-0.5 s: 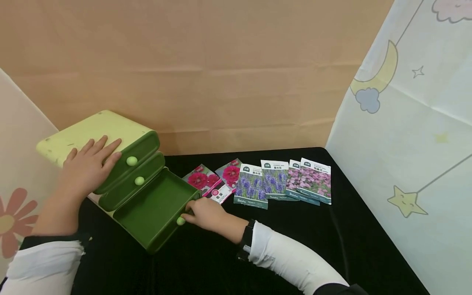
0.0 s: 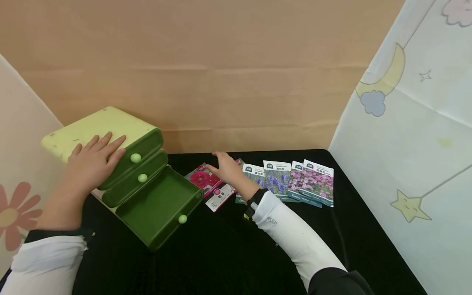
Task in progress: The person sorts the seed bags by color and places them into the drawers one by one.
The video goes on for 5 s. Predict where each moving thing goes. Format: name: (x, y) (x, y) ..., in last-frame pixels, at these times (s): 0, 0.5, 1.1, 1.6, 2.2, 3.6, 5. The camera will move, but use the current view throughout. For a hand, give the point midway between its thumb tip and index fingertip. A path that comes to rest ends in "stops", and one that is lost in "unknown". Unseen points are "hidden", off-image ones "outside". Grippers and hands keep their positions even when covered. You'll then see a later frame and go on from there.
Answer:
magenta hollyhock seed packet: (209, 187) (209, 187) (208, 186) (207, 184) (206, 179) (217, 170) (207, 198)
right hand: (211, 161) (213, 170) (210, 179) (212, 178) (212, 169) (226, 162) (215, 185)

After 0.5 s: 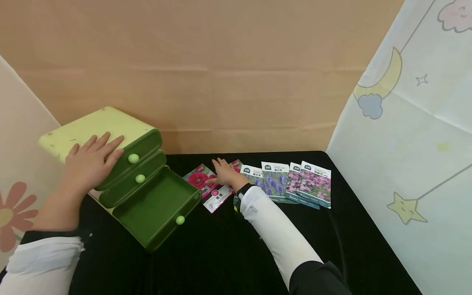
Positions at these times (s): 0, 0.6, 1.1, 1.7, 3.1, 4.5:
magenta hollyhock seed packet: (207, 188) (206, 187) (206, 185) (204, 180) (216, 171) (206, 199)
right hand: (211, 171) (208, 180) (210, 179) (210, 170) (225, 163) (214, 186)

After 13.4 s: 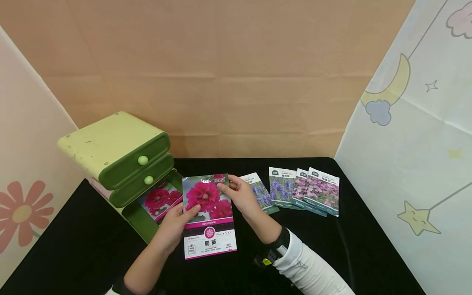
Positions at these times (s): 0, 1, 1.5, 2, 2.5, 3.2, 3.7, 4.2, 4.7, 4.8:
green drawer with round knob: (153, 209) (153, 209) (153, 209) (153, 209) (164, 208) stops
magenta hollyhock seed packet: (209, 216) (172, 213) (167, 208) (163, 205) stops
left hand: (201, 205) (159, 209) (155, 207) (149, 206) (153, 204) (149, 199) (148, 202) (160, 201) (121, 149) (112, 137)
right hand: (220, 183) (205, 210) (194, 222) (189, 227) stops

